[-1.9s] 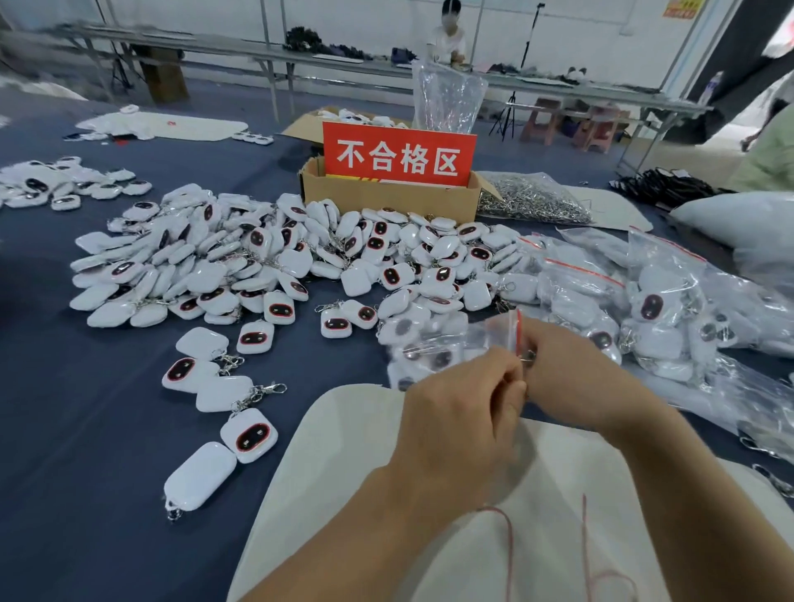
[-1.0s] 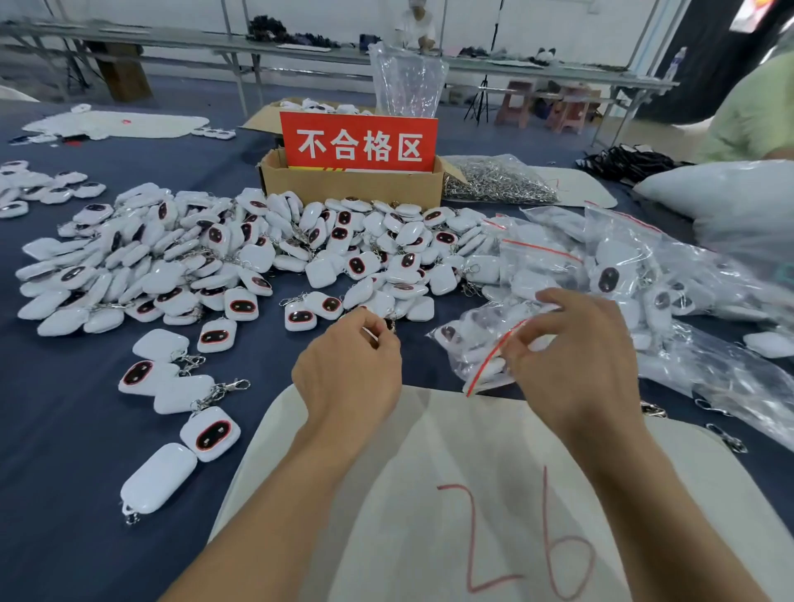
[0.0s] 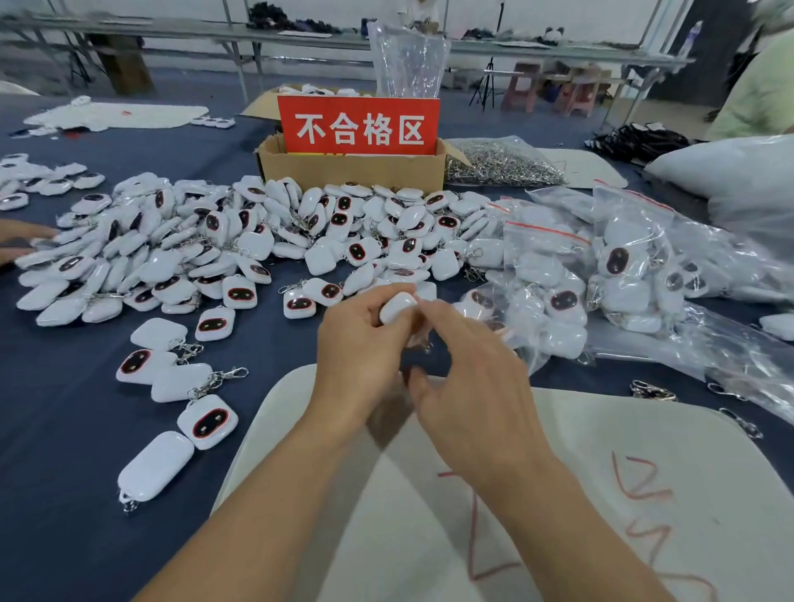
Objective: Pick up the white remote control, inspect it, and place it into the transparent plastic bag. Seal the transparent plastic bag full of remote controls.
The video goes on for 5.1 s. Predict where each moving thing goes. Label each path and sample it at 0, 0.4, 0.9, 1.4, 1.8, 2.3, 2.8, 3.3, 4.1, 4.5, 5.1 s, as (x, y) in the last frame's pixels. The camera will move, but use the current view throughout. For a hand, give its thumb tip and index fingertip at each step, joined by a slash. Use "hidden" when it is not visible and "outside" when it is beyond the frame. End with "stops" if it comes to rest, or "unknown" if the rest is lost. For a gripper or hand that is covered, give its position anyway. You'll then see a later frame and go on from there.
white keychain remote control: (398, 309) (441, 323) (451, 332) (438, 337) (449, 329) (441, 319) (440, 314) (445, 317) (501, 354) (522, 358) hidden
left hand: (417, 307)/(426, 288) (435, 317)/(442, 296) (444, 332)/(444, 304) (439, 338)/(439, 319) (445, 328)/(443, 307) (438, 321)/(426, 292) (443, 326)/(439, 291) (443, 308)/(437, 304) (477, 368)/(479, 368) (503, 388)/(501, 390) (508, 390)/(483, 377)
right hand: (419, 370)/(408, 300) (449, 344)/(421, 318) (456, 332)/(432, 322) (436, 360)/(416, 328) (439, 355)/(428, 323) (431, 343)/(442, 301) (435, 333)/(430, 290) (455, 318)/(444, 303) (515, 347)/(507, 332) (531, 355)/(535, 376) (512, 371)/(506, 368)

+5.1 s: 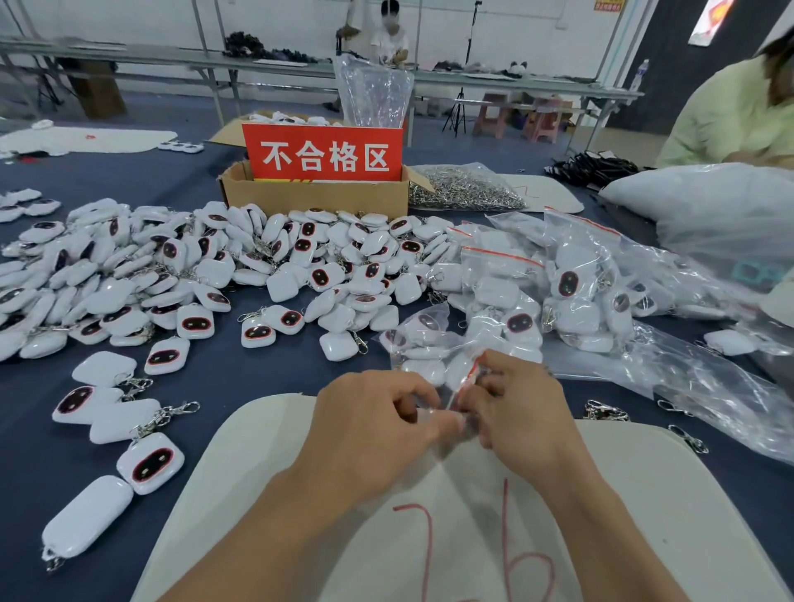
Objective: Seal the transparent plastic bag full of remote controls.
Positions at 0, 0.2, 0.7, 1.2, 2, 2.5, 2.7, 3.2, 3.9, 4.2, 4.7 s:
white keychain remote control: (339, 346) (339, 346) (339, 346) (334, 349) (369, 322) (396, 386) (386, 393) (407, 370) (405, 380) (399, 374) (409, 374)
left hand: (464, 417)/(442, 404) (436, 403)/(424, 413) (358, 346)/(364, 346) (336, 358)/(330, 334) (350, 312)/(370, 302) (398, 335)/(404, 349) (399, 338)/(398, 351) (395, 369)/(405, 374) (397, 372)/(411, 367) (408, 364)/(405, 364) (387, 370)/(382, 388)
right hand: (473, 395)/(467, 393) (444, 404)/(444, 400) (471, 393)/(480, 396) (452, 379)/(440, 377) (478, 357)/(457, 335) (391, 395)/(397, 400) (378, 394)/(381, 406) (404, 373)/(383, 372) (400, 373)/(382, 387) (391, 402)/(374, 392) (398, 391)/(388, 394)

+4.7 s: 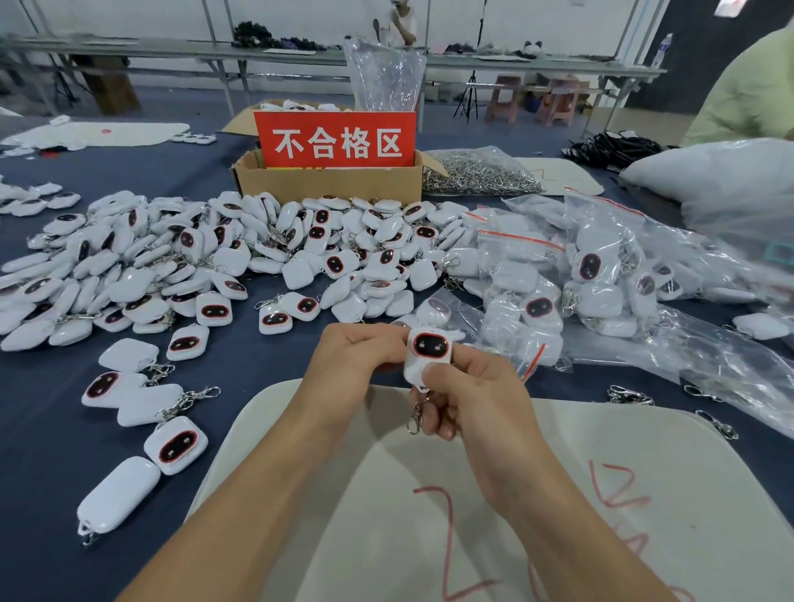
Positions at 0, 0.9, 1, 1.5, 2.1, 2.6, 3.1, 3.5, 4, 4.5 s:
transparent zip bag of remotes with red seal: (462, 328) (462, 328) (462, 328) (462, 328) (462, 328) (462, 344) (447, 340) (451, 334) (469, 353) (456, 347)
white keychain remote control: (428, 357) (432, 338) (429, 338) (430, 340) (436, 336) (538, 342) (504, 375) (486, 348) (490, 357) hidden
left hand: (405, 355)/(400, 373) (435, 359)/(428, 309) (442, 361)/(436, 316) (409, 322)/(416, 346) (423, 333)/(421, 321) (525, 422)/(476, 392) (453, 369)/(444, 392) (450, 359)/(442, 374) (413, 357)/(425, 337) (440, 379)/(465, 352)
right hand: (417, 375)/(407, 379) (423, 365)/(413, 328) (425, 363)/(401, 331) (447, 349)/(429, 366) (419, 362)/(431, 314) (547, 328)/(539, 331) (503, 356)/(490, 355) (499, 331)/(478, 341) (551, 345)/(530, 334) (510, 362)/(480, 354)

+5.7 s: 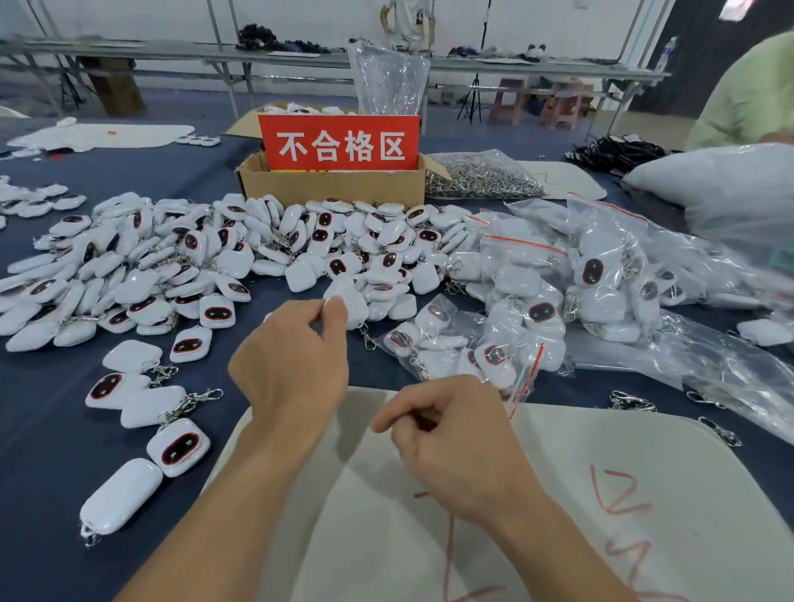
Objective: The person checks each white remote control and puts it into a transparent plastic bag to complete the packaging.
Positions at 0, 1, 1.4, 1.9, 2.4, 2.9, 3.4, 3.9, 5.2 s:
transparent zip bag of remotes with red seal: (457, 350) (466, 360) (466, 360) (464, 358) (461, 353) (468, 363) (470, 366) (468, 368) (465, 361)
white keychain remote control: (344, 302) (531, 336) (548, 336) (535, 345) (528, 352) (543, 349) (521, 345) (540, 334) (459, 360)
left hand: (320, 293)/(325, 336) (452, 378)/(448, 321) (434, 379)/(445, 344) (454, 400)/(476, 377) (462, 404)/(455, 360) (428, 366)/(420, 359) (454, 387)/(464, 332) (413, 350)/(424, 312) (443, 353)/(454, 345)
right hand: (409, 421)/(370, 428) (530, 319)/(510, 334) (538, 337)/(528, 334) (531, 340)/(518, 348) (521, 348)/(509, 352) (540, 341)/(535, 371) (518, 336)/(512, 357) (529, 330)/(516, 326) (457, 356)/(432, 360)

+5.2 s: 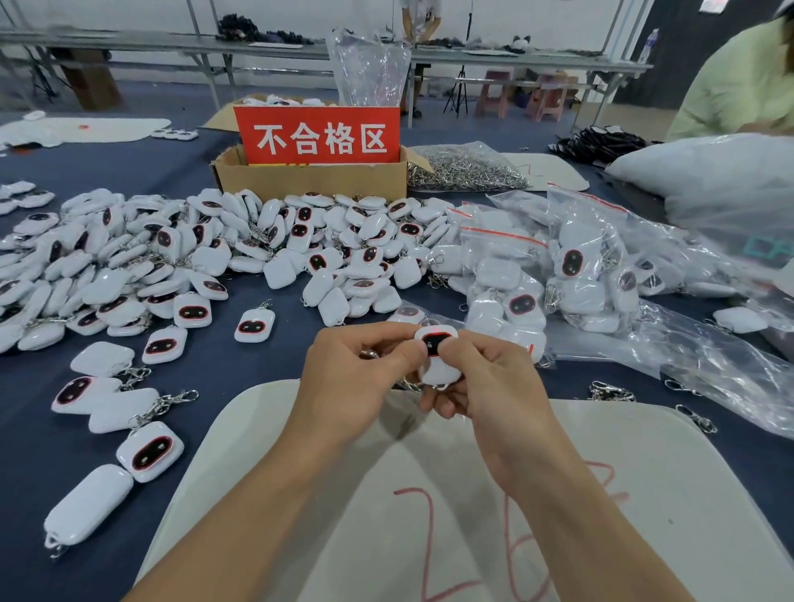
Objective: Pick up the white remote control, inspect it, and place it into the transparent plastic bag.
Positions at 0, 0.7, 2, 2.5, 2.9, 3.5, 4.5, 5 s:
transparent zip bag of remotes with red seal: (434, 341) (434, 341) (434, 341) (434, 341) (434, 341) (434, 341) (441, 354) (453, 362)
white keychain remote control: (437, 354) (428, 352) (428, 344) (416, 342) (424, 343) (467, 336) (501, 385) (519, 387)
left hand: (422, 347)/(433, 339) (431, 341)/(425, 336) (410, 334)/(424, 322) (403, 311)/(414, 344) (412, 334)/(422, 325) (424, 321)/(435, 345) (490, 396)/(462, 416) (414, 363)/(432, 305)
right hand: (437, 349)/(411, 354) (417, 380)/(401, 364) (441, 344)/(422, 326) (418, 343)/(397, 365) (439, 322)/(419, 389) (473, 315)/(463, 357) (502, 388)/(513, 412) (523, 388)/(553, 418)

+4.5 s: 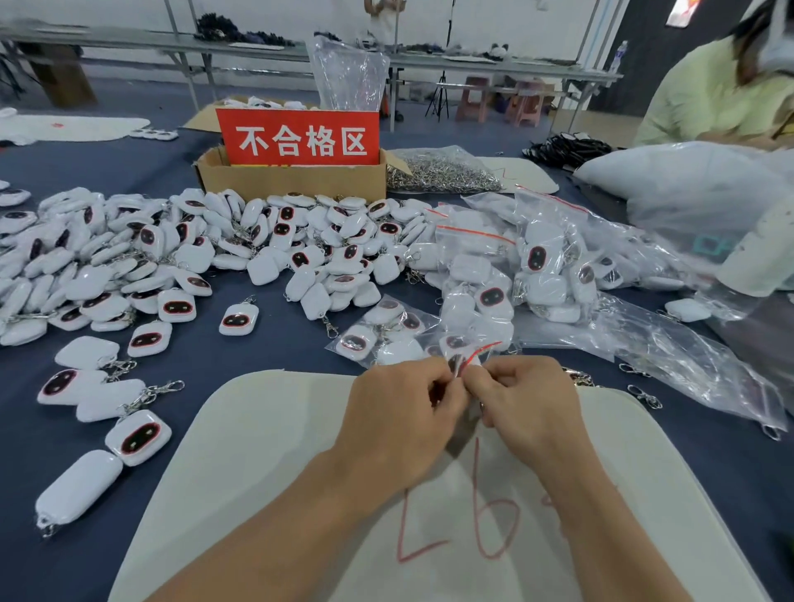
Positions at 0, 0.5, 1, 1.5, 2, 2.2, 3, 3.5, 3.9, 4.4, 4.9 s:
transparent zip bag of remotes with red seal: (416, 341) (426, 346) (408, 333) (405, 340) (401, 341) (414, 347) (419, 357) (390, 345) (385, 345) (391, 348) (391, 348)
white keychain remote control: (471, 370) (487, 370) (498, 360) (484, 368) hidden hidden hidden hidden hidden hidden hidden
white keychain remote control: (315, 302) (315, 302) (315, 302) (315, 302) (315, 302) (315, 302) (315, 302) (315, 301) (312, 308) (329, 293) (401, 313)
left hand: (461, 378)/(436, 398) (392, 352)/(408, 297) (476, 381)/(439, 382) (466, 374)/(455, 387) (463, 381)/(444, 398) (408, 331)/(394, 367) (340, 354)/(380, 264) (321, 329)/(323, 288) (318, 323)/(318, 290) (299, 290)/(327, 281) (386, 318)/(382, 325)
right hand: (472, 371)/(483, 394) (490, 371)/(518, 398) (500, 358)/(528, 390) (472, 368)/(462, 377) (466, 380)/(471, 390) (465, 357)/(456, 349) (491, 354)/(478, 338) (415, 394)/(383, 353) (400, 385)/(391, 339) (429, 344)/(411, 316) (406, 314)/(383, 314)

